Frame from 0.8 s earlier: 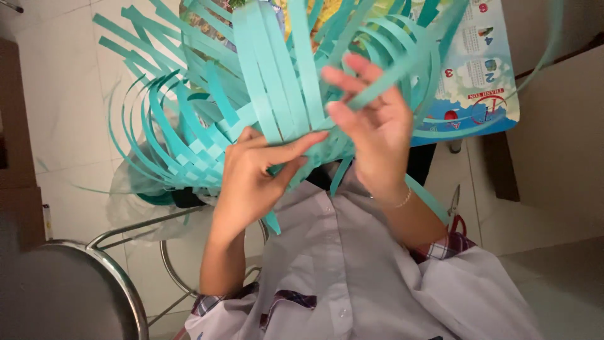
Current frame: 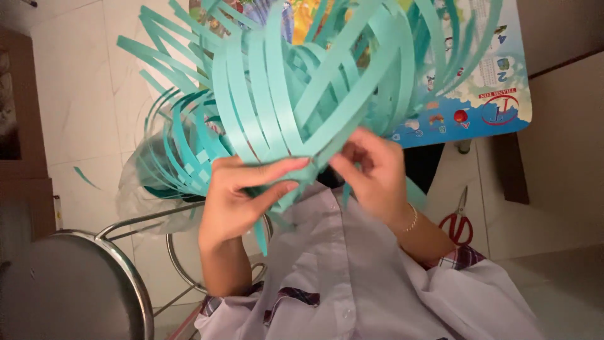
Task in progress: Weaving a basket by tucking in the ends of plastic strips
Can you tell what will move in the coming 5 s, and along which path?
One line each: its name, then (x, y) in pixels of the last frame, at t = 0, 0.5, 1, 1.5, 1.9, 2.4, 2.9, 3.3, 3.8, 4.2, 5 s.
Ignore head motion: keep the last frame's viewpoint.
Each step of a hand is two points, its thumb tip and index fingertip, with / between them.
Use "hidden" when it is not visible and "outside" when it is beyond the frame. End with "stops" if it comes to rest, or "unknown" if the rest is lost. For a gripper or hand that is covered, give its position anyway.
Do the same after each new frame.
teal plastic-strip basket: (316, 94) (307, 94) (299, 96) (300, 97) (299, 97) (304, 95) (307, 95) (302, 96) (305, 99) (309, 101) (313, 100)
left hand: (297, 181)/(302, 162) (274, 155)/(263, 121) (277, 159)/(262, 121) (270, 148)/(256, 116) (268, 148)/(259, 121) (273, 154)/(271, 133) (277, 152)/(273, 131) (272, 151)/(265, 124) (281, 162)/(282, 140) (290, 167)/(296, 149) (287, 161)/(294, 140)
right hand: (329, 153)/(328, 149) (315, 111)/(318, 83) (281, 130)/(290, 122) (301, 144)/(316, 147) (302, 136)/(301, 129) (314, 118)/(309, 104) (320, 111)/(319, 101) (323, 131)/(323, 126) (305, 103)/(305, 105) (304, 94)/(294, 76) (335, 90)/(340, 65)

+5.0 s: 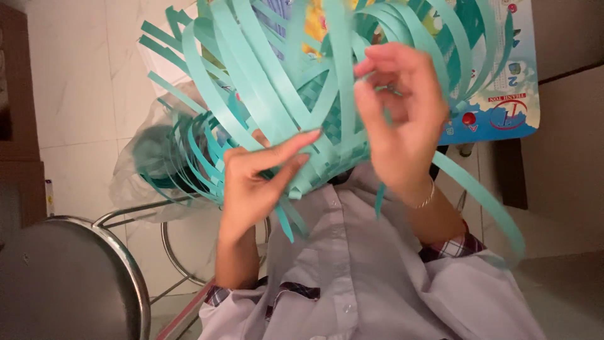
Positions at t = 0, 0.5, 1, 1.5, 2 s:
left hand: (301, 155)/(312, 134) (298, 152)/(304, 131) (299, 156)/(306, 138) (298, 150)/(301, 121) (292, 140)/(296, 117)
right hand: (362, 83)/(369, 57) (433, 52)/(422, 18) (356, 88)/(341, 89) (335, 103)/(355, 95) (353, 101)/(356, 110)

